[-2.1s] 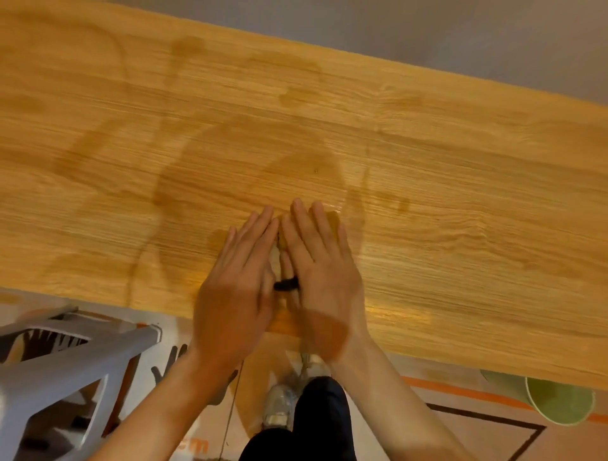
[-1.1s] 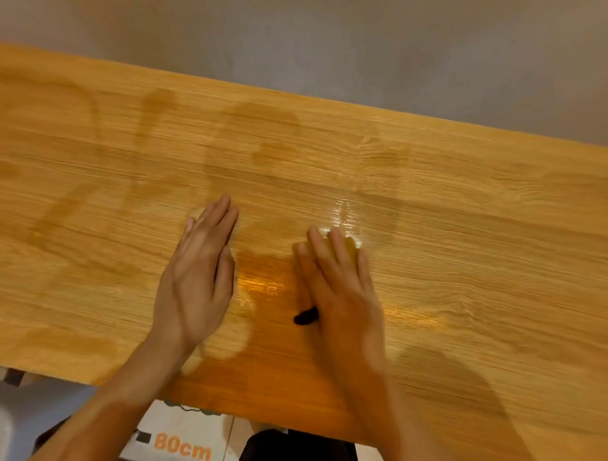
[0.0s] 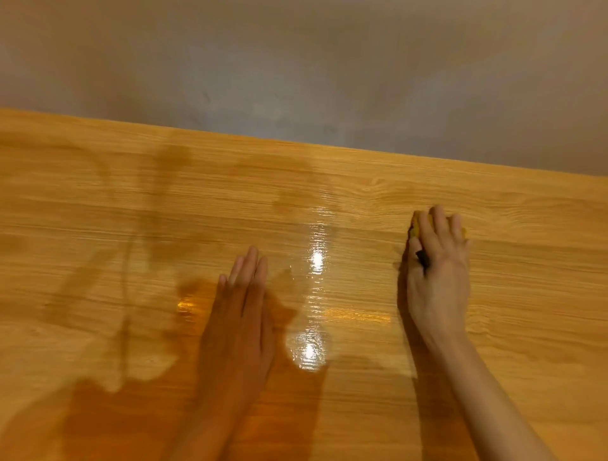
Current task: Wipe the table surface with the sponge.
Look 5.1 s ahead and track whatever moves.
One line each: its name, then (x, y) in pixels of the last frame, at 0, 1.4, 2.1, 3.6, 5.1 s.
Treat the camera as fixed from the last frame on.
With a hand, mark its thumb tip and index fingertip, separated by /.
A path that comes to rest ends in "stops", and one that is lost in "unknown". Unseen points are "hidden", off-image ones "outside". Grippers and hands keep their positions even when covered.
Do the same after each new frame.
yellow sponge with black loop: (438, 233) (333, 169) (348, 195) (284, 132) (261, 131)
left hand: (260, 300)/(262, 257) (263, 214)/(255, 181) (263, 215)/(256, 181) (259, 212)/(251, 179) (132, 216)/(121, 181)
right hand: (421, 248)/(428, 215) (317, 187)/(317, 149) (337, 222)/(326, 171) (261, 132)/(265, 133) (249, 141)/(249, 125)

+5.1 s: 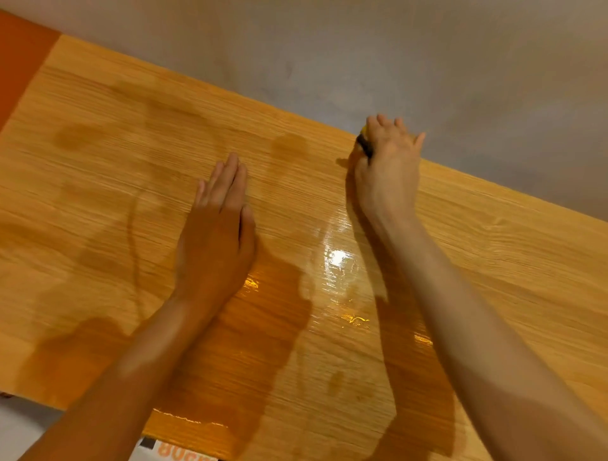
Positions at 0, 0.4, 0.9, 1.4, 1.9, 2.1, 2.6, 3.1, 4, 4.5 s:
yellow sponge with black loop: (385, 139) (361, 143) (365, 148) (380, 183) (395, 236) (390, 235) (355, 270) (322, 287) (280, 352) (270, 361)
left hand: (244, 204)/(239, 164) (245, 204)/(240, 162) (246, 204)/(239, 161) (245, 203)/(239, 160) (243, 203)/(237, 162) (244, 202)/(238, 161) (243, 213)/(249, 177) (224, 295)/(222, 250) stops
right hand: (371, 147)/(372, 129) (342, 156)/(347, 114) (344, 164)/(351, 118) (355, 202)/(370, 156) (373, 248)/(390, 202) (373, 257)/(375, 205) (329, 283)/(337, 242) (296, 306)/(303, 261) (245, 366)/(266, 322) (247, 380)/(254, 336)

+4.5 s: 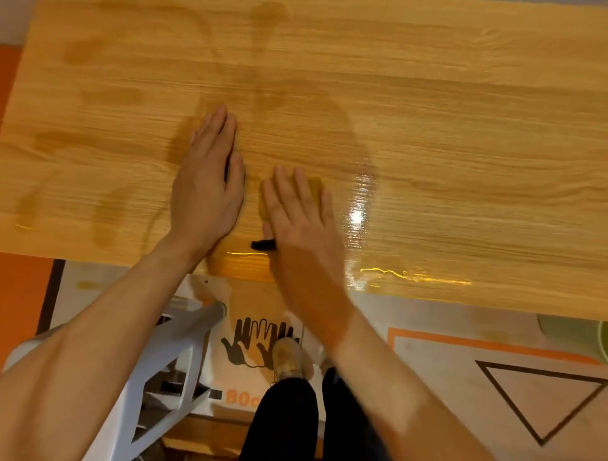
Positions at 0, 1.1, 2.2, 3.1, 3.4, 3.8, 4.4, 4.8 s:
yellow sponge with black loop: (292, 202) (304, 250) (412, 287) (311, 279) (184, 269) (258, 268) (174, 230) (162, 244)
left hand: (236, 149)/(227, 112) (220, 199)/(212, 155) (216, 194)/(210, 150) (97, 200)/(104, 167) (97, 202)/(105, 167) (97, 203)/(102, 170) (108, 203)/(105, 171) (104, 202)/(105, 169)
right hand: (276, 226)/(272, 176) (285, 265)/(284, 233) (390, 279)/(399, 272) (312, 295)/(284, 261) (190, 280)/(168, 245) (234, 303)/(228, 256) (148, 253)/(149, 218) (150, 280)/(133, 236)

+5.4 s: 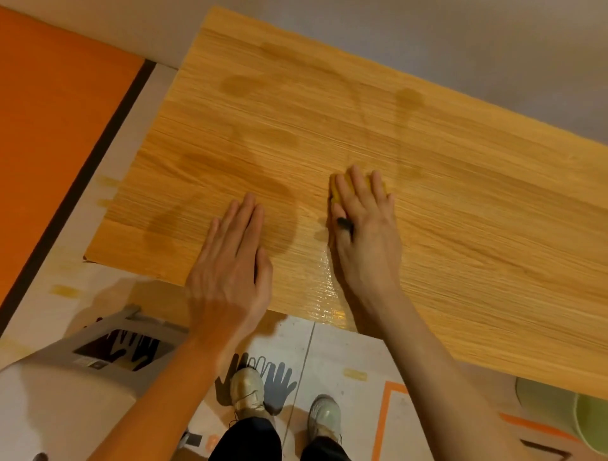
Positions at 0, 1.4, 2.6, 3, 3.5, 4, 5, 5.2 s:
yellow sponge with black loop: (357, 195) (352, 192) (388, 126) (450, 129) (349, 55) (383, 102) (449, 85) (332, 44)
left hand: (260, 244)/(251, 203) (239, 158)/(236, 117) (254, 136)/(246, 102) (283, 77)/(274, 44) stops
right hand: (339, 210)/(340, 175) (335, 202)/(337, 170) (362, 137)/(373, 107) (429, 141)/(440, 114) (330, 66)/(339, 34) (363, 114)/(371, 83) (440, 74)/(437, 86) (317, 23)/(320, 45)

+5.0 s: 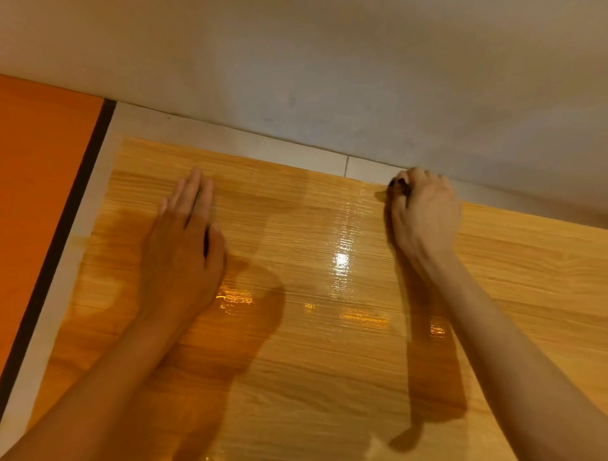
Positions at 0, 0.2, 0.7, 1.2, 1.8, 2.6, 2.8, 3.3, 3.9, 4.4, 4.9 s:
yellow sponge with black loop: (419, 187) (275, 157) (373, 177) (355, 174) (307, 166) (131, 183) (135, 151) (142, 171) (170, 253) (223, 207) (189, 164)
left hand: (214, 221)/(203, 177) (213, 220)/(203, 177) (213, 220)/(203, 179) (208, 221)/(201, 178) (145, 295)/(124, 250) (142, 296)/(127, 252) (121, 345)/(100, 299) (116, 346)/(100, 300) (121, 346)/(99, 301) (117, 346)/(97, 299) (88, 367)/(69, 335)
right hand: (407, 179)/(406, 183) (251, 141)/(262, 155) (357, 171)/(358, 171) (346, 179)/(343, 174) (295, 169)/(294, 162) (125, 212)/(109, 181) (119, 174)/(116, 139) (137, 206)/(123, 166) (176, 282)/(147, 238) (216, 229)/(207, 194) (176, 184)/(166, 155)

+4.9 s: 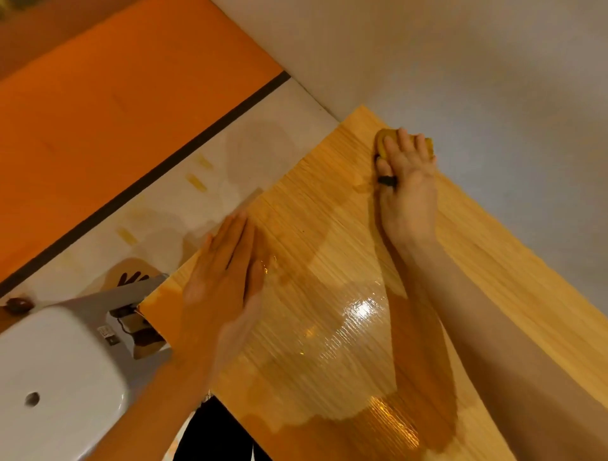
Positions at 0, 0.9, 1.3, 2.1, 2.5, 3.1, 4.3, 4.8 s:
yellow sponge with black loop: (404, 152) (344, 117) (327, 133) (283, 256) (289, 266) (323, 181) (301, 313) (342, 341)
left hand: (261, 249)/(248, 218) (254, 260)/(241, 218) (250, 262)/(240, 220) (224, 277)/(207, 237) (225, 278)/(207, 238) (223, 276)/(208, 236) (221, 275)/(207, 235) (225, 280)/(210, 237)
right hand: (386, 160)/(389, 136) (320, 113)/(328, 128) (304, 135)/(307, 144) (278, 287)/(265, 252) (279, 300)/(270, 261) (311, 203)/(310, 165) (283, 340)/(283, 294) (327, 367)/(329, 322)

